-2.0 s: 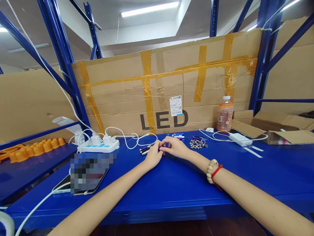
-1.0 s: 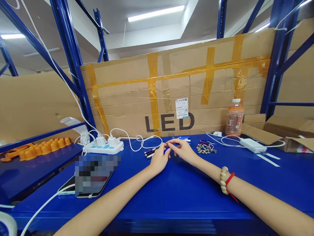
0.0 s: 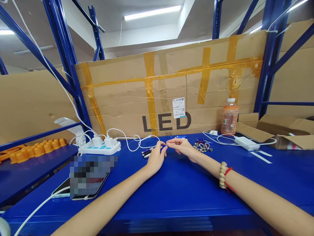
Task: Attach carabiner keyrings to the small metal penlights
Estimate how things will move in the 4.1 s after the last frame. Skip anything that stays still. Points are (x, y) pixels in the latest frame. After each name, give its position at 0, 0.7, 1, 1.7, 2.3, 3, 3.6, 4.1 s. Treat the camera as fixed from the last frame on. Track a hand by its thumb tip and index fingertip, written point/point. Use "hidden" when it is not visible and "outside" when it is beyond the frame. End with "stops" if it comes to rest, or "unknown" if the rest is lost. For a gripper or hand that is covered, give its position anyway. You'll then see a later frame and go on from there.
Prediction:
small blue metal penlight: (162, 147) (167, 150) (167, 152) (166, 150) (164, 148) (166, 147) stops
left hand: (166, 146)/(167, 146) (169, 150)/(169, 153) (170, 152)/(169, 154) (170, 151)/(170, 151) (169, 149)/(170, 147) (169, 147)/(172, 149) (169, 147)/(172, 146) (169, 148)/(172, 153)
right hand: (167, 144)/(166, 143) (171, 150)/(170, 150) (171, 152)/(172, 152) (169, 149)/(172, 151) (167, 146)/(173, 150) (170, 147)/(169, 145) (170, 147)/(170, 146) (171, 148)/(170, 147)

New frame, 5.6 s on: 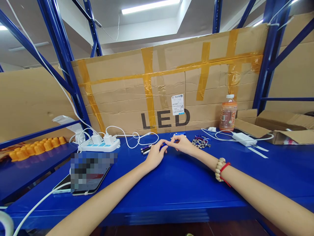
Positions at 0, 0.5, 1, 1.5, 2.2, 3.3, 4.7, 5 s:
right hand: (165, 143)/(172, 147) (165, 142)/(172, 147) (166, 141)/(165, 141) (170, 146)/(169, 146) (169, 146)/(170, 147) (168, 141)/(166, 142) stops

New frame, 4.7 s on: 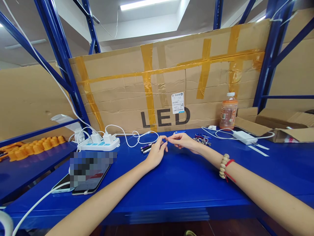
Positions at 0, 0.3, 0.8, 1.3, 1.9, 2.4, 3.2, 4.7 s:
left hand: (167, 142)/(169, 140) (167, 142)/(169, 141) (167, 143)/(170, 139) (168, 144)/(171, 142) (167, 142)/(170, 142) (169, 143)/(169, 147) stops
right hand: (168, 139)/(165, 141) (168, 140)/(165, 141) (169, 140)/(167, 143) (167, 141)/(172, 147) (167, 140)/(168, 141) (170, 144)/(171, 144) (166, 144)/(172, 148) (168, 146)/(172, 146)

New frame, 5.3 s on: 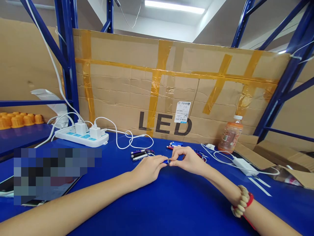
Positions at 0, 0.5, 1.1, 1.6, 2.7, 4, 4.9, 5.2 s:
small blue metal penlight: (166, 162) (165, 159) (162, 157) (159, 157) (162, 160) (162, 157) (161, 153) (161, 154)
left hand: (165, 164)/(170, 163) (165, 162)/(170, 158) (165, 159)/(170, 155) (162, 160)/(166, 156) (164, 161)/(164, 162) (164, 159)/(166, 156) (162, 155)/(164, 154) (161, 155)/(164, 155)
right hand: (168, 164)/(173, 165) (166, 160)/(174, 163) (165, 155)/(169, 159) (164, 154)/(168, 160) (168, 163)/(169, 163) (166, 155)/(166, 159) (166, 155)/(161, 150) (166, 156)/(163, 152)

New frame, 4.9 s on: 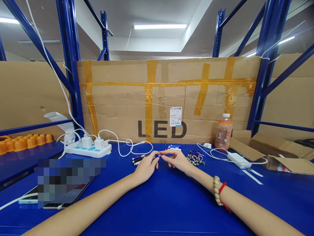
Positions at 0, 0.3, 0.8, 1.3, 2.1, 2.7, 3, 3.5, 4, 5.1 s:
small blue metal penlight: (158, 155) (158, 156) (159, 158) (160, 162) (158, 160) (159, 160) (158, 158) (158, 158) (157, 157) (160, 160)
left hand: (159, 157)/(161, 157) (158, 157)/(161, 157) (160, 160)/(163, 161) (160, 162)/(161, 165) (161, 162)/(161, 162) (161, 162)/(163, 158) (161, 161)/(166, 157) (161, 160)/(163, 157) (160, 159)/(161, 157) (161, 162)/(164, 162)
right hand: (161, 157)/(158, 153) (162, 157)/(160, 155) (163, 160)/(162, 159) (163, 164)/(165, 163) (159, 160)/(165, 162) (160, 159)/(165, 162) (160, 158)/(166, 162) (161, 157)/(165, 161) (161, 157)/(161, 155) (163, 163)/(164, 162)

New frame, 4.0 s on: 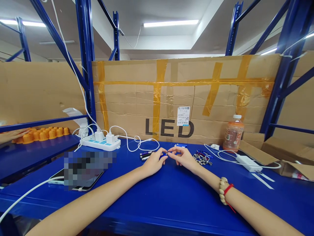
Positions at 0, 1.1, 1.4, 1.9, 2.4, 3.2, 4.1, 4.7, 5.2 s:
small blue metal penlight: (164, 154) (167, 157) (167, 158) (168, 159) (166, 158) (164, 155) (166, 155) (166, 154) (168, 156)
left hand: (167, 156)/(168, 154) (168, 158)/(171, 159) (169, 160)/(170, 160) (169, 162)/(169, 162) (169, 160)/(169, 160) (168, 156)/(169, 155) (168, 156)/(169, 157) (168, 155)/(170, 155) (168, 157)/(168, 164)
right hand: (168, 153)/(167, 152) (170, 160)/(171, 159) (170, 161)/(172, 160) (170, 162)/(175, 162) (168, 157)/(174, 161) (168, 154)/(168, 154) (169, 155)/(166, 152) (170, 154)/(167, 152) (170, 157)/(168, 155)

